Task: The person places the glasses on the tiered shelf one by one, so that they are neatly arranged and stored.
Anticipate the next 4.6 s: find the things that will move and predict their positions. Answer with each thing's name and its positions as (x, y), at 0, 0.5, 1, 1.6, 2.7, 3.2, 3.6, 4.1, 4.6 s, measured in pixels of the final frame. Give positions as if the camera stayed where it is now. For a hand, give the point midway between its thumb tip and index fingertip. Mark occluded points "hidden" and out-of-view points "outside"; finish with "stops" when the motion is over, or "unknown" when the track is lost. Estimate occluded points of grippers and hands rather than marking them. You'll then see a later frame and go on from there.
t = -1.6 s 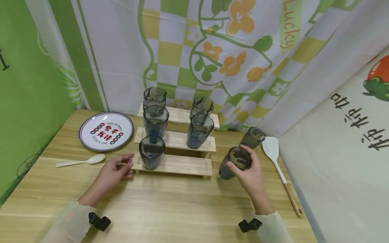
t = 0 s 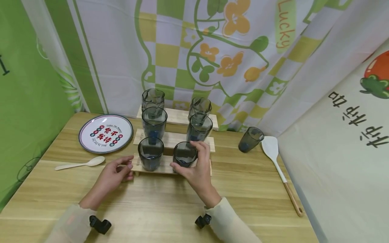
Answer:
smoky blue drinking glass: (250, 139) (250, 139) (250, 139) (250, 139) (251, 139) (250, 141) (250, 142) (247, 151) (215, 155)
right hand: (184, 152) (187, 152) (188, 155) (234, 150) (256, 133) (255, 135) (254, 136) (248, 143) (216, 148)

